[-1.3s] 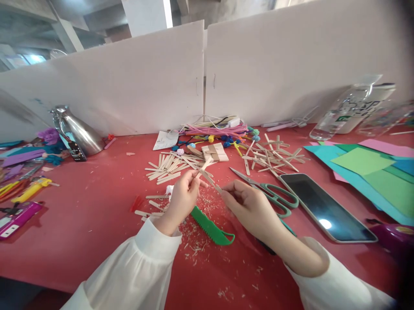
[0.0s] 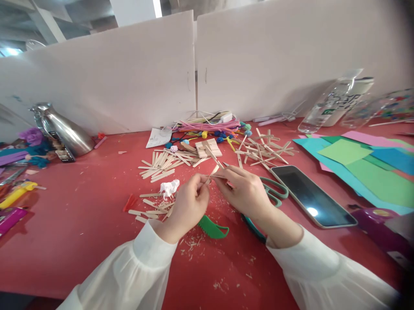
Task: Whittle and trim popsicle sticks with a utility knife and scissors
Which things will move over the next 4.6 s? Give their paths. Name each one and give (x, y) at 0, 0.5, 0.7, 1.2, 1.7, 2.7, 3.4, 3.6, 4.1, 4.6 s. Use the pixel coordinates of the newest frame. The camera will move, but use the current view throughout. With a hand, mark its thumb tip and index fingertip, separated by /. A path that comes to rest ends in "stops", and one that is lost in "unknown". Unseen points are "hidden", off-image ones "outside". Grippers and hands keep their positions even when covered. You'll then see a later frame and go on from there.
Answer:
crossed pair of popsicle sticks: (210, 177) (211, 178) (213, 178) (213, 177) (213, 178) (210, 182) (210, 185) (211, 187) (211, 191) (212, 194)
single notched popsicle stick: (215, 159) (215, 160) (214, 161) (219, 159) (218, 159) (215, 160) (220, 159) (215, 159) (212, 167) (210, 171)
left hand: (208, 187)/(211, 189) (210, 188)/(212, 190) (211, 189)/(213, 192) (213, 191)/(213, 196) (217, 190)/(217, 190) (213, 186)/(208, 189) (215, 187)/(208, 194) (216, 189)/(210, 197) (213, 193)/(206, 199) (215, 196)/(205, 201)
right hand: (218, 177)/(213, 181) (220, 178)/(214, 181) (224, 179)/(214, 181) (221, 177)/(217, 180) (221, 179)/(216, 180) (219, 182)/(213, 185) (219, 186)/(211, 187) (219, 189)/(209, 189) (216, 192)/(213, 197) (217, 195)/(214, 199)

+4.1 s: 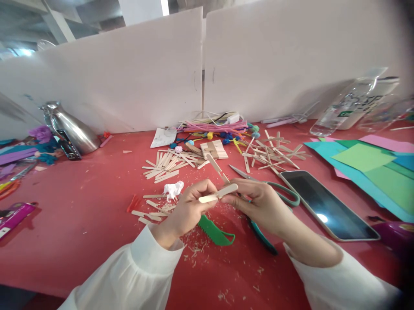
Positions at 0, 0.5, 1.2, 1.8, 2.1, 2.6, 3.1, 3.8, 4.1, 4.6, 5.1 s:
crossed pair of popsicle sticks: (217, 195) (218, 199) (215, 191) (216, 192) (218, 183) (198, 168) (201, 170) (210, 178) (211, 176) (213, 179) (212, 183)
single notched popsicle stick: (219, 170) (217, 174) (216, 168) (217, 172) (222, 167) (208, 188) (214, 181) (214, 178) (214, 177) (215, 180) (213, 184)
left hand: (220, 198)/(212, 204) (222, 201)/(210, 206) (218, 194)/(207, 199) (218, 199)/(207, 201) (217, 189)/(216, 194) (196, 174)/(198, 182) (200, 176)/(203, 184) (209, 185)/(213, 187) (210, 182)/(214, 182) (215, 188)/(218, 187) (214, 189)/(217, 187)
right hand: (222, 197)/(219, 202) (223, 200)/(221, 204) (221, 196)/(220, 201) (217, 198)/(220, 200) (220, 187)/(219, 192) (225, 206)/(205, 185) (224, 194)/(213, 180) (218, 190)/(217, 194) (219, 187)/(215, 193) (219, 187)/(227, 203) (219, 188)/(224, 202)

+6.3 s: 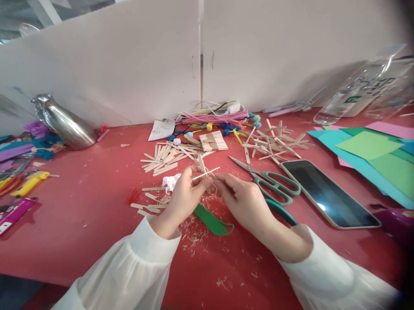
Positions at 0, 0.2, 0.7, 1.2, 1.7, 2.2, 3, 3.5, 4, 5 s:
left hand: (212, 176)/(207, 178) (215, 179)/(208, 179) (212, 180)/(211, 180) (213, 180)/(209, 182) (203, 167)/(200, 174) (201, 168)/(199, 175) (203, 173)/(201, 178) (196, 175)/(195, 185) (201, 175)/(208, 181) (202, 179)/(207, 188)
right hand: (219, 183)/(212, 184) (219, 182)/(213, 183) (220, 180)/(214, 181) (221, 181)/(213, 180) (219, 178)/(211, 173) (212, 185)/(209, 184) (212, 181)/(218, 189) (210, 185)/(213, 193) (214, 179)/(208, 183) (216, 183)/(218, 191)

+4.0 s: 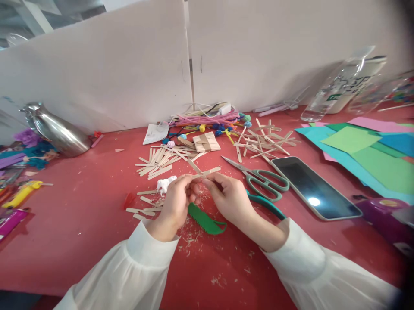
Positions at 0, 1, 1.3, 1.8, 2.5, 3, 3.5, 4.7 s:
left hand: (194, 176)/(201, 182) (194, 180)/(200, 189) (195, 182)/(202, 189) (194, 179)/(203, 185) (197, 176)/(196, 190) (199, 177)/(198, 184) (202, 184)/(203, 185) (202, 185)/(207, 187)
right hand: (207, 180)/(201, 184) (209, 184)/(212, 192) (209, 184)/(210, 191) (209, 181)/(210, 189) (210, 183)/(214, 193) (209, 185)/(211, 191) (208, 180)/(204, 184) (210, 176)/(211, 185)

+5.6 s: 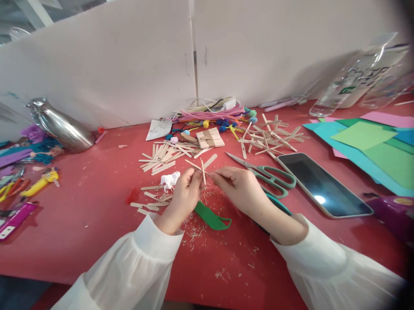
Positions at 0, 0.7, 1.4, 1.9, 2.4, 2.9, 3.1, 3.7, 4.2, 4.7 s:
crossed pair of popsicle sticks: (203, 170) (207, 172) (211, 179) (211, 179) (207, 169) (210, 167) (206, 165) (253, 128) (244, 131) (253, 136)
single notched popsicle stick: (203, 170) (206, 172) (209, 179) (208, 180) (205, 169) (209, 167) (206, 165) (251, 130) (244, 133) hidden
left hand: (200, 170)/(200, 184) (205, 178)/(204, 185) (216, 189)/(215, 174) (216, 189)/(214, 178) (203, 167)/(209, 176) (211, 178)/(205, 175) (208, 174)/(201, 171) (205, 175)/(201, 160) (201, 173)/(201, 163) (205, 175)/(206, 167)
right hand: (211, 176)/(214, 188) (214, 173)/(214, 174) (214, 179)/(216, 183) (213, 180)/(213, 184) (215, 172)/(215, 167) (216, 169)/(215, 177) (216, 170)/(216, 176) (250, 132)/(251, 131) (248, 132)/(250, 129) (239, 151)/(242, 146)

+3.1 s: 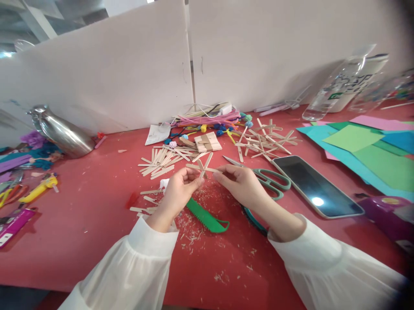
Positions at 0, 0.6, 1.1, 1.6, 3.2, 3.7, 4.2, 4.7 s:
crossed pair of popsicle sticks: (204, 169) (249, 132) (240, 135) (250, 140) stops
single notched popsicle stick: (204, 169) (247, 134) (240, 137) hidden hidden hidden hidden hidden
left hand: (206, 178)/(200, 174) (203, 178)/(199, 164) (200, 177)/(200, 167) (203, 178)/(204, 171) (205, 183)/(206, 176) (207, 183)/(207, 177) (207, 184)/(207, 178) (183, 172)/(182, 169)
right hand: (214, 173)/(214, 179) (246, 136)/(247, 135) (244, 136)/(246, 133) (236, 154)/(239, 150) (257, 153)/(259, 147) unknown

